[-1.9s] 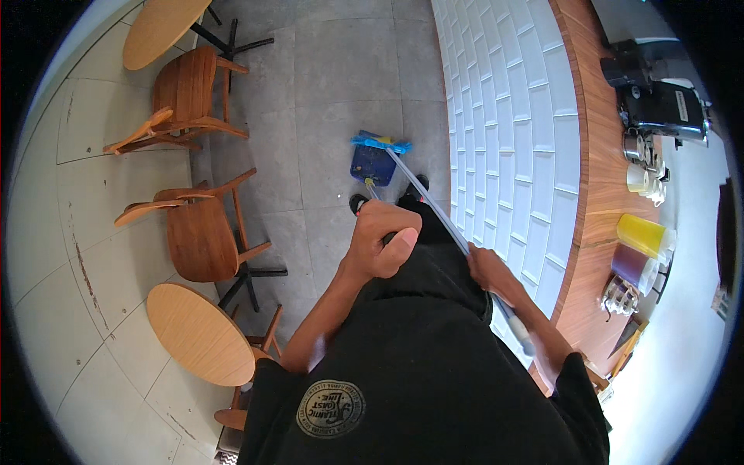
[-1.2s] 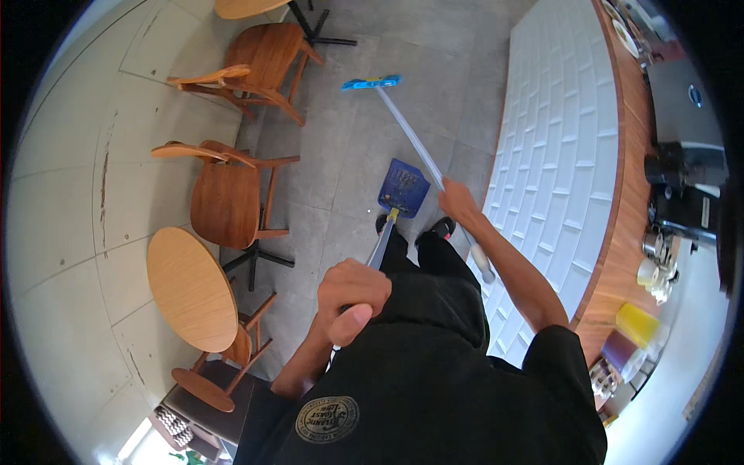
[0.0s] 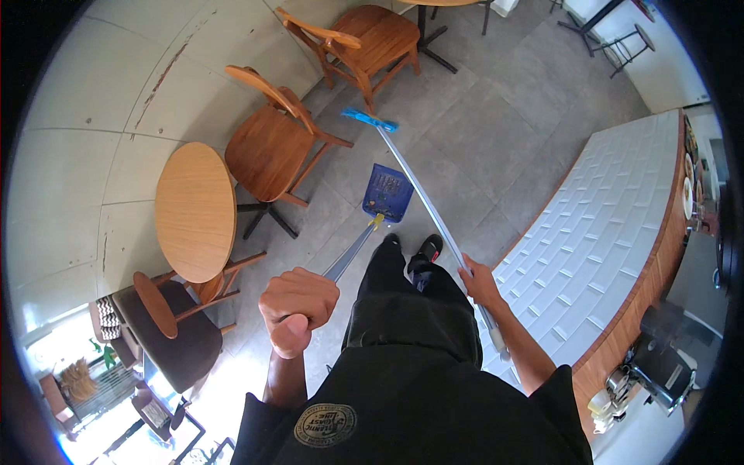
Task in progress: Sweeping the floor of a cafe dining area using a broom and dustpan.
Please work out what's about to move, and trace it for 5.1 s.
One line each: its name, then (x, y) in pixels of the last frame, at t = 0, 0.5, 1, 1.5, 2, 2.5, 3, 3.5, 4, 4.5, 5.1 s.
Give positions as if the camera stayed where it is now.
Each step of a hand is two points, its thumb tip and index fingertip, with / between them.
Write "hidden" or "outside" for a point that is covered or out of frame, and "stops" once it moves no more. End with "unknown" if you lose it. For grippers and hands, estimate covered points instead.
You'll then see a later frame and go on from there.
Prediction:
blue broom with silver handle: (421, 192) (358, 132) (374, 158) (383, 159) (423, 174) (418, 134) (405, 129) (448, 159) (432, 136) (408, 217) (395, 198)
dark blue long-handled dustpan: (387, 196) (276, 159) (225, 150) (227, 151) (250, 149) (366, 138) (389, 150) (351, 117) (298, 106) (242, 119) (238, 195)
left hand: (295, 314)/(304, 325) (233, 286)/(251, 298) (192, 258)/(203, 266) (193, 256)/(213, 270) (194, 254)/(233, 282) (239, 273)/(258, 295) (249, 307)/(265, 323) (194, 224)/(225, 267) (162, 199)/(186, 232) (152, 193)/(172, 222) (142, 281)/(163, 294)
right hand: (459, 269)/(462, 254) (384, 167)/(386, 156) (418, 196)/(417, 181) (434, 188)/(431, 176) (486, 245)/(488, 230) (456, 188)/(460, 180) (434, 168)/(435, 158) (492, 225)/(496, 215) (449, 194)/(455, 189) (424, 291)/(432, 285) (405, 260)/(414, 253)

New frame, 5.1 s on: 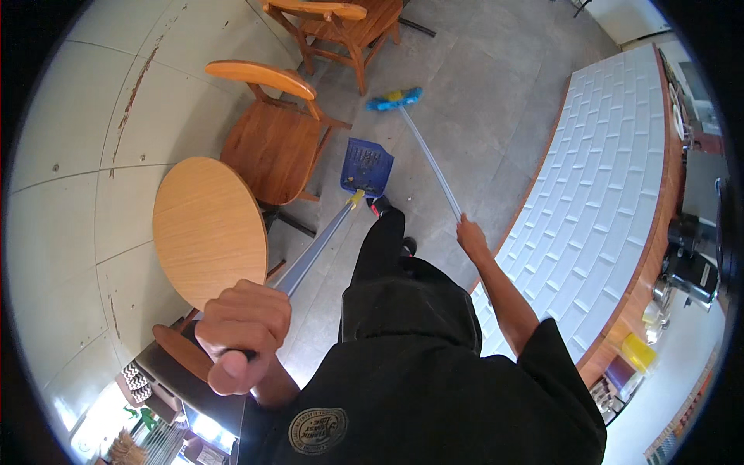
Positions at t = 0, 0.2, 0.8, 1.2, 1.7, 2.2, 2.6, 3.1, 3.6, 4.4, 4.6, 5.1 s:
blue broom with silver handle: (432, 163) (446, 203) (397, 225) (383, 201) (432, 231) (440, 147) (405, 252) (427, 220) (410, 273) (455, 270) (474, 276) (460, 221)
dark blue long-handled dustpan: (366, 170) (389, 233) (384, 277) (362, 248) (307, 283) (335, 249) (300, 244) (317, 253) (332, 254) (373, 283) (362, 273) (392, 269)
left hand: (238, 355)/(261, 354) (260, 410)/(275, 394) (265, 438)/(276, 427) (240, 432)/(257, 427) (242, 392)/(258, 385) (292, 321)/(290, 319) (298, 297)/(294, 297) (314, 289)/(297, 298) (303, 286)/(294, 294) (321, 341)/(305, 339) (323, 337)/(311, 334) (334, 335)/(316, 334)
right hand: (458, 224)/(463, 215) (473, 272)/(478, 261) (447, 284)/(453, 283) (417, 237)/(424, 234) (483, 303)/(487, 297) (439, 182)/(445, 178) (420, 313)/(428, 288) (422, 270)/(429, 261) (418, 337)/(428, 319) (450, 296)/(457, 295) (471, 313)/(478, 307) (441, 252)/(443, 248)

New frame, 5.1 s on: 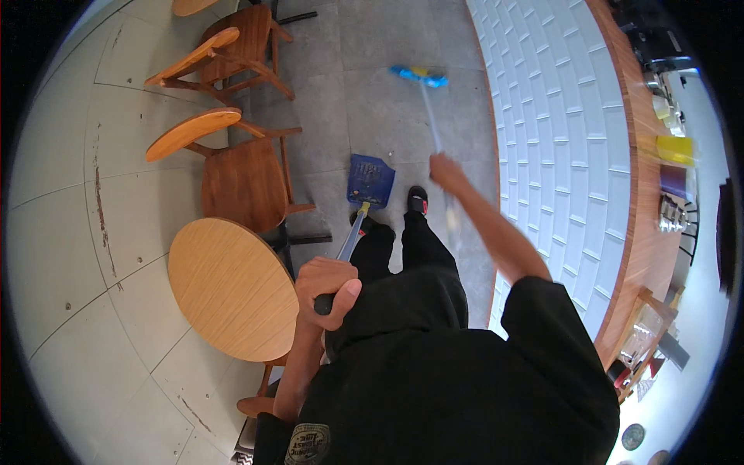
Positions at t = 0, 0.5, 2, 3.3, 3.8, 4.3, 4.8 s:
blue broom with silver handle: (435, 134) (482, 167) (436, 207) (431, 153) (454, 167) (459, 159) (406, 242)
dark blue long-handled dustpan: (370, 183) (377, 183) (344, 200) (361, 211) (381, 216) (347, 250) (323, 267)
left hand: (354, 280)/(341, 294) (348, 272)/(342, 282) (381, 263)/(375, 276) (328, 419)/(328, 423) (346, 422)/(342, 424) (351, 325)/(346, 333) (350, 310)/(349, 318)
right hand: (438, 171)/(438, 168) (498, 208)/(500, 199) (462, 247)/(466, 236) (506, 188)/(491, 172) (529, 191)/(512, 177) (496, 195)/(496, 188) (439, 283)/(441, 273)

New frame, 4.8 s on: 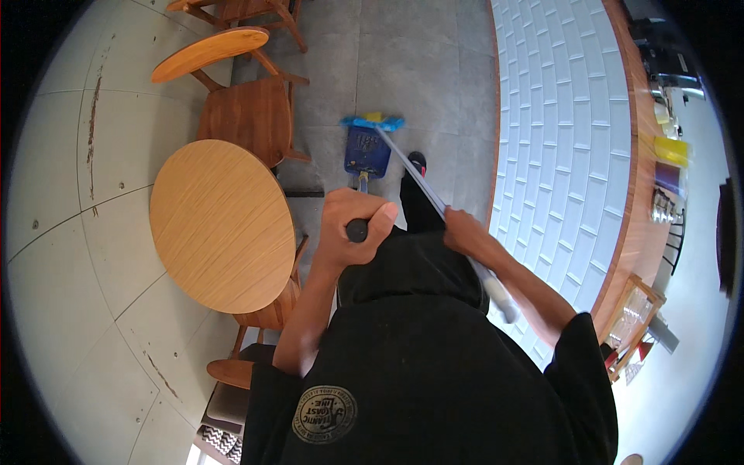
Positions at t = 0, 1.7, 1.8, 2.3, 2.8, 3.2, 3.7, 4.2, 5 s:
blue broom with silver handle: (421, 183) (440, 151) (422, 140) (449, 199) (459, 180) (420, 261) (423, 238) (428, 256) (440, 214)
dark blue long-handled dustpan: (366, 153) (429, 214) (448, 227) (417, 280) (380, 286) (360, 294) (361, 295) (358, 303) (400, 304)
left hand: (390, 207)/(385, 221) (402, 312)/(389, 320) (416, 348)/(396, 353) (387, 379)/(375, 381) (374, 335)/(373, 339) (373, 334)/(370, 334) (376, 334)/(372, 337) (361, 359)/(357, 362) (380, 429)/(372, 427)
right hand: (452, 228)/(453, 219) (463, 191)/(463, 182) (446, 178)/(447, 171) (497, 248)/(491, 228) (477, 225)/(479, 215) (453, 306)/(454, 292) (447, 291)/(448, 272) (464, 306)/(464, 282) (496, 259)/(488, 241)

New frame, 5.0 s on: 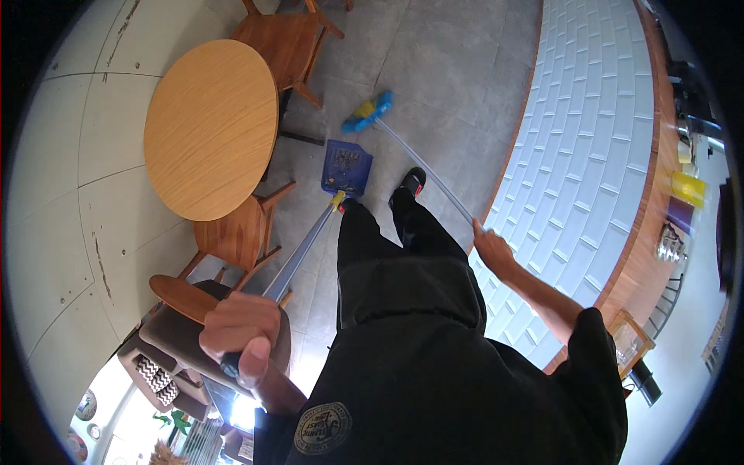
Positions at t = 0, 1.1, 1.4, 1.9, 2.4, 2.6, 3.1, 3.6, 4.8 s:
blue broom with silver handle: (432, 174) (450, 172) (439, 160) (375, 278) (362, 268) (361, 291) (364, 239) (355, 213) (367, 196)
dark blue long-handled dustpan: (345, 171) (273, 298) (299, 294) (273, 305) (269, 313) (262, 313) (257, 324) (273, 322) (333, 319)
left hand: (257, 344)/(260, 352) (266, 369)/(258, 370) (290, 355)/(282, 359) (291, 345)/(287, 347) (293, 353)/(284, 354) (288, 354)/(281, 356) (268, 390)/(261, 393) (279, 421)/(281, 419) (273, 445)/(272, 436)
right hand: (483, 240)/(478, 217) (458, 212)/(464, 209) (440, 200)/(445, 196) (396, 328)/(400, 311) (379, 324)/(384, 301) (385, 349)/(391, 328) (423, 313)/(420, 291) (421, 251)/(405, 230) (398, 246)/(403, 239)

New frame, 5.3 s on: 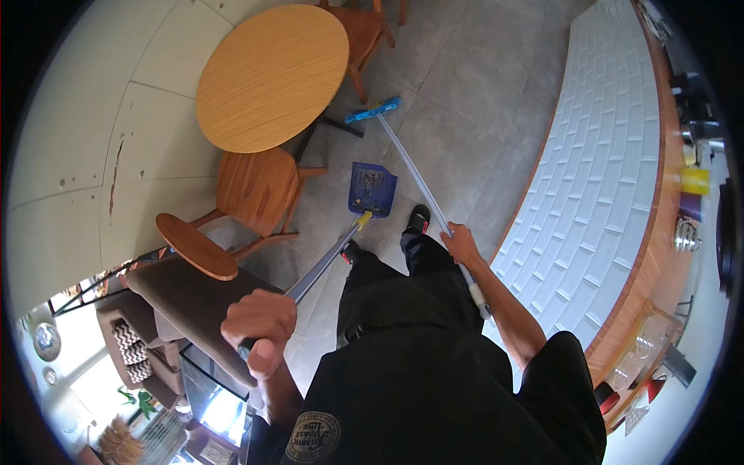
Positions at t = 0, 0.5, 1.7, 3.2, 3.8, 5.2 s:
blue broom with silver handle: (418, 179) (422, 176) (401, 213) (525, 160) (546, 184) (531, 238)
dark blue long-handled dustpan: (371, 192) (308, 221) (262, 247) (409, 226) (575, 166) (607, 206)
left hand: (261, 347)/(276, 343) (226, 340)/(262, 338) (242, 300)/(252, 304) (233, 323)/(254, 329) (559, 205)/(525, 227) (613, 242)/(587, 245)
right hand: (442, 230)/(445, 232) (450, 226)/(456, 228) (410, 259)/(414, 260) (518, 192)/(521, 195) (537, 220)/(537, 220) (523, 286)/(517, 288)

